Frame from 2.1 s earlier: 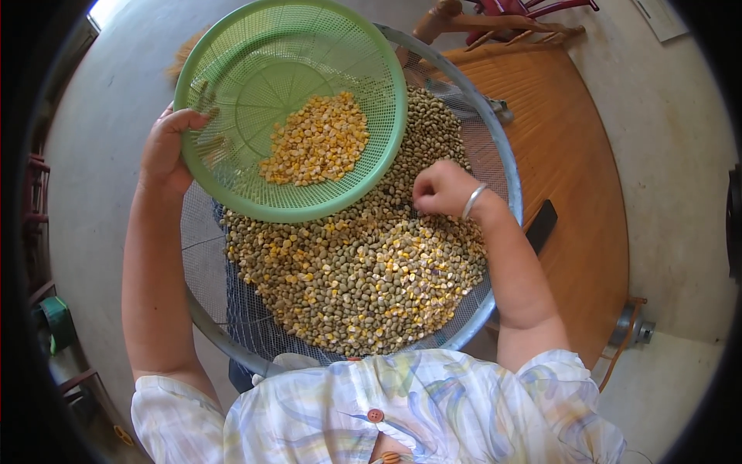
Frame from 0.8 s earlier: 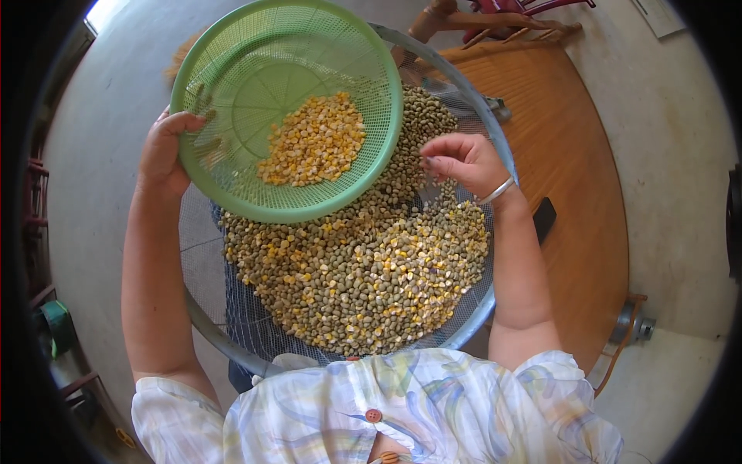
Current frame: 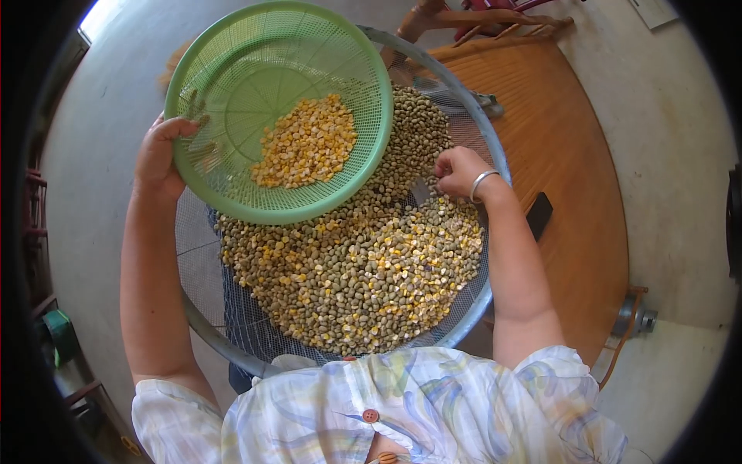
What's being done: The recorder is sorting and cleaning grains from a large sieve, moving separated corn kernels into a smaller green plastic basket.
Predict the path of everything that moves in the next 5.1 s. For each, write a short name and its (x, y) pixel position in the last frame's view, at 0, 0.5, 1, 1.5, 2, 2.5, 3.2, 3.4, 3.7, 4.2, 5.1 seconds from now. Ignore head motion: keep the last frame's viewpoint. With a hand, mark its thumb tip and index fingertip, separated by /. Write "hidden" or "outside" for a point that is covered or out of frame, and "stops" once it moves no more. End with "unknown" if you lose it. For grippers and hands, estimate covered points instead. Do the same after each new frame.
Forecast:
yellow corn kernel: hidden hidden (430, 179) (416, 184) (358, 118) hidden hidden hidden hidden hidden hidden
right hand: (440, 184)/(440, 176) (450, 195)/(449, 189) (435, 180)/(435, 175) (422, 186)/(414, 179) (418, 150)/(407, 136) (441, 193)/(440, 188) (454, 190)/(456, 187) (456, 189)/(457, 185) (433, 158)/(428, 155) (431, 166)/(431, 164) (450, 196)/(452, 192)

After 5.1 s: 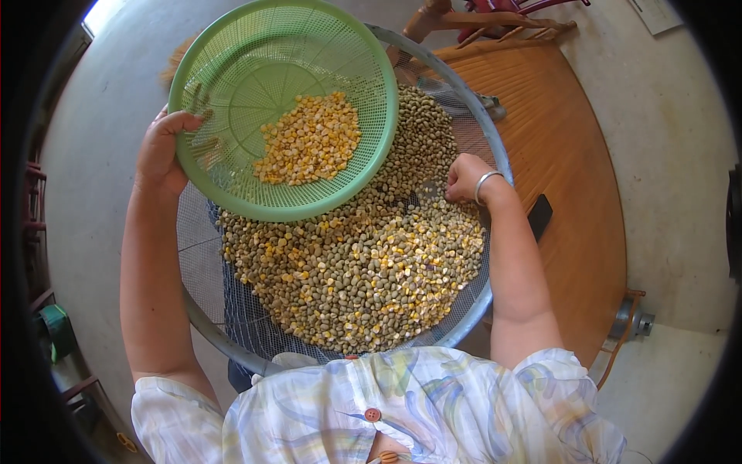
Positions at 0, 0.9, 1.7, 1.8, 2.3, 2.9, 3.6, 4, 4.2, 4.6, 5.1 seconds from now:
right hand: (453, 196)/(454, 192) (434, 185)/(432, 181) (439, 201)/(438, 194) (442, 200)/(443, 193) (429, 162)/(425, 153) (444, 181)/(442, 177) (441, 188)/(440, 186) (454, 180)/(454, 177) (458, 190)/(459, 187) (445, 157)/(440, 157) (463, 197)/(464, 189)

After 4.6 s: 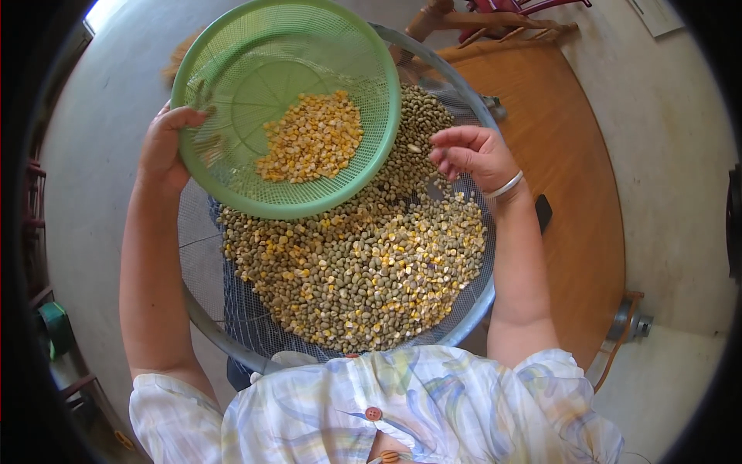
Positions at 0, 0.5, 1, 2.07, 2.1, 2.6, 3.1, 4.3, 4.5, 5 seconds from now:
right hand: (450, 157)/(445, 157) (467, 197)/(468, 190) (454, 172)/(452, 165) (460, 190)/(459, 185) (460, 190)/(459, 185) (447, 186)/(447, 183) (449, 171)/(444, 167) (450, 193)/(450, 186) (454, 196)/(454, 190) (447, 163)/(441, 155)

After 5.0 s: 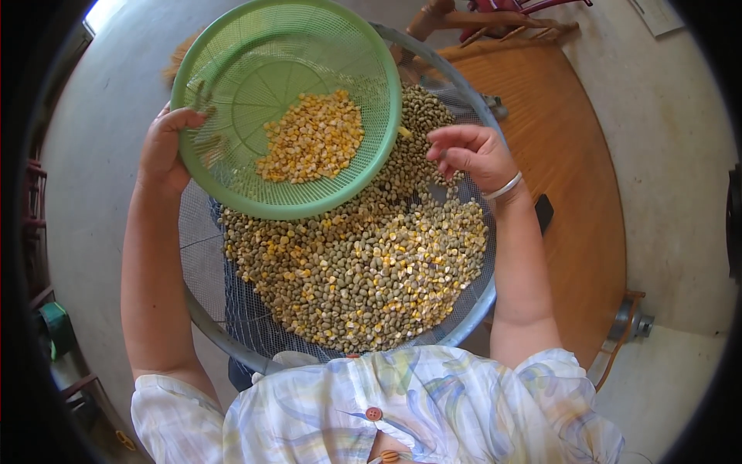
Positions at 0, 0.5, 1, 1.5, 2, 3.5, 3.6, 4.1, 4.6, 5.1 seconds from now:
right hand: (446, 163)/(440, 154) (452, 207)/(449, 199) (434, 162)/(430, 161) (443, 153)/(437, 145) (458, 187)/(456, 184) (462, 192)/(461, 185) (457, 182)/(454, 176) (448, 175)/(443, 169) (454, 188)/(451, 183) (452, 185)/(451, 185)

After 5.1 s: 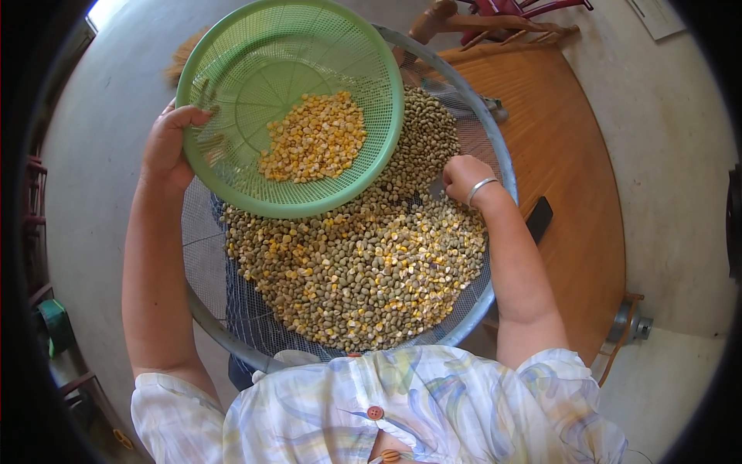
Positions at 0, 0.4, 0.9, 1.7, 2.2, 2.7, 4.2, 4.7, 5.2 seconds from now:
right hand: (451, 186)/(450, 185) (440, 151)/(433, 146) (464, 199)/(465, 195) (462, 192)/(460, 190) (460, 185)/(460, 180) (460, 193)/(463, 187) (458, 191)/(457, 188) (458, 189)/(457, 186) (452, 184)/(451, 179)

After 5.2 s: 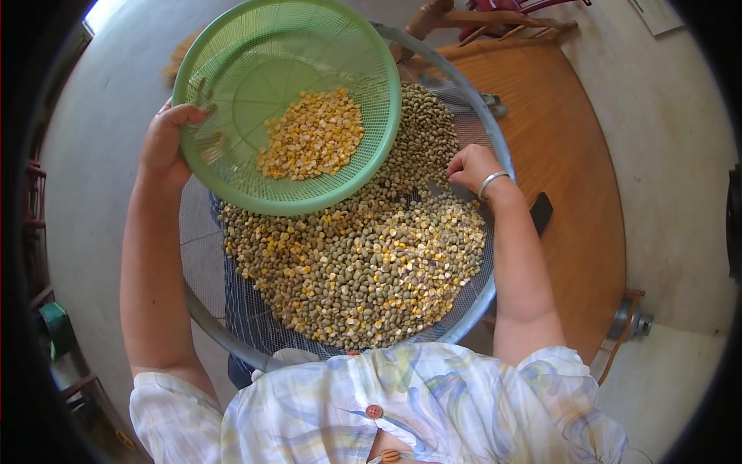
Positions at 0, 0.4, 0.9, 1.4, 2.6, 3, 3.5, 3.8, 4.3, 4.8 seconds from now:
green plastic basket: (286, 104) (288, 105) (289, 105) (289, 105) (287, 104) (290, 97) (275, 82) (279, 83) (280, 79) (282, 76)
left hand: (200, 108)/(206, 90) (202, 108)/(208, 89) (202, 108)/(207, 89) (203, 107)/(210, 87) (197, 111)/(201, 88) (187, 112)/(196, 95) (177, 111)/(181, 90) (179, 110)/(182, 91) (169, 106)/(181, 89) (174, 103)/(188, 85)
right hand: (451, 179)/(450, 174) (453, 181)/(450, 179) (456, 180)/(453, 176) (452, 185)/(452, 182) (455, 140)/(445, 126) (422, 163)/(403, 143) (400, 187)/(380, 173) (418, 134)/(398, 109) (399, 145)/(390, 119) (376, 175)/(349, 168)

